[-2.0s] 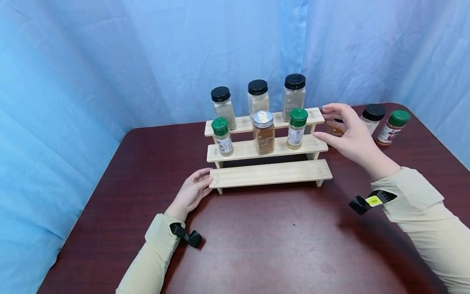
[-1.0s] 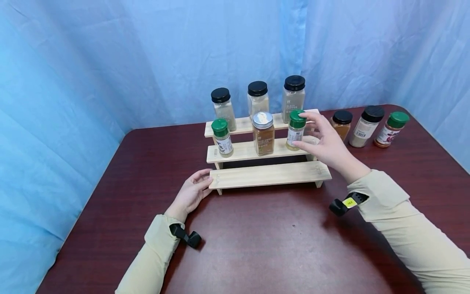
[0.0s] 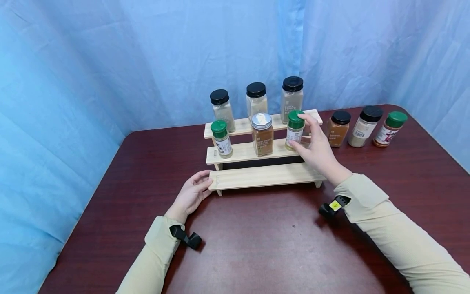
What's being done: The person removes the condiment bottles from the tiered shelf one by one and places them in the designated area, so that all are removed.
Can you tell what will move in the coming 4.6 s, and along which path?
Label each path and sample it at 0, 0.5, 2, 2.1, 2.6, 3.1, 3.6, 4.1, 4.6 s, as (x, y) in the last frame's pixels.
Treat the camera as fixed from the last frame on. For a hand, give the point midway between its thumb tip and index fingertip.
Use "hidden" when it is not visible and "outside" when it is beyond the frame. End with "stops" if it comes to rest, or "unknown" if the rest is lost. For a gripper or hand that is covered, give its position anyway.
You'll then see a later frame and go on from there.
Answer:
small green-capped spice bottle with yellowish powder: (295, 131) (296, 132) (319, 152) (322, 154) (335, 156) (350, 148) (347, 144) (342, 143) (342, 144)
right hand: (297, 129) (300, 128) (324, 149) (326, 151) (340, 151) (356, 142) (352, 138) (347, 139) (348, 140)

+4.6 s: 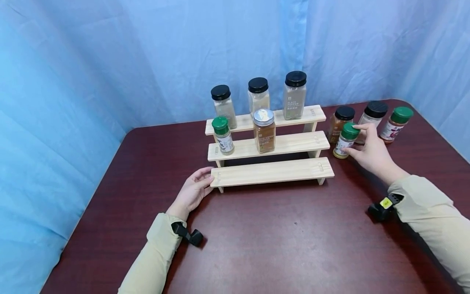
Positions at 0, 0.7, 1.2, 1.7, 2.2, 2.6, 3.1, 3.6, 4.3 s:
right hand: (352, 136) (351, 135) (351, 133) (351, 126) (320, 128) (299, 129) (279, 130) (273, 131) (269, 131)

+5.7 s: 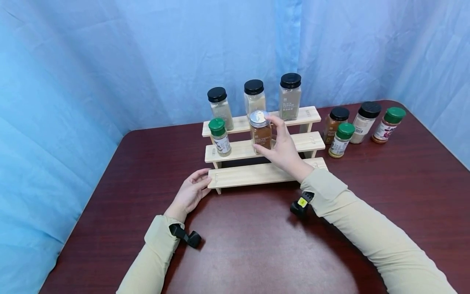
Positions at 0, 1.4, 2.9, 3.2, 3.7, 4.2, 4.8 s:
square jar of brown spice with silver lid: (261, 132) (278, 149) (348, 159) (361, 159) (374, 143) (371, 141) (370, 143)
right hand: (263, 132) (282, 148) (354, 159) (365, 156) (381, 136) (376, 135) (376, 136)

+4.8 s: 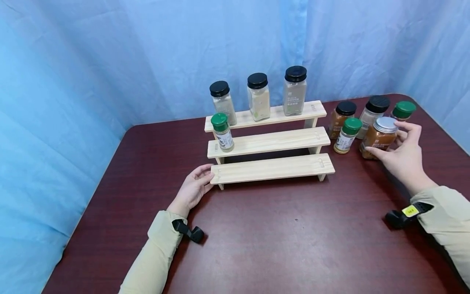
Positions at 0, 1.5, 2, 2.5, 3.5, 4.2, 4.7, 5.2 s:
right hand: (384, 132) (384, 132) (387, 117) (321, 136) (251, 135) (230, 130) stops

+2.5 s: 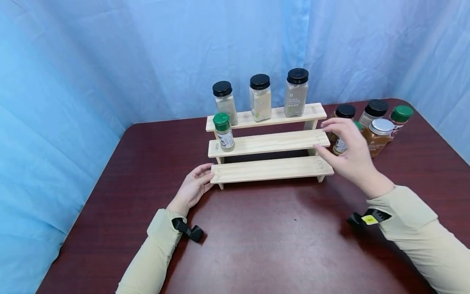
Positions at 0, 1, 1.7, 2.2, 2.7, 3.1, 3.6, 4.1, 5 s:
small green-capped spice bottle with black-lettered white label: (224, 131) (224, 131) (224, 131) (224, 133) (224, 133) (226, 135) (235, 141) (249, 149) (274, 158)
right hand: (321, 138) (253, 135) (232, 130) (228, 133) (229, 132) (230, 133) (238, 139) (253, 147) (279, 156)

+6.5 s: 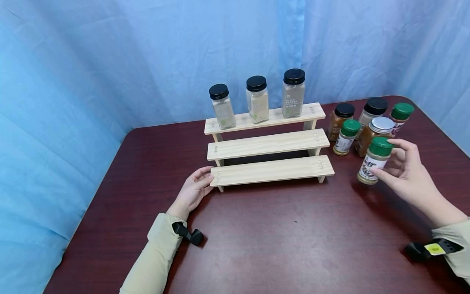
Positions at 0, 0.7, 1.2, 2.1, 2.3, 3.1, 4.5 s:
small green-capped spice bottle with black-lettered white label: (375, 161) (410, 145) (408, 138) (404, 137) stops
right hand: (383, 154) (419, 138) (416, 131) (413, 132) (413, 132) (410, 130) (339, 89)

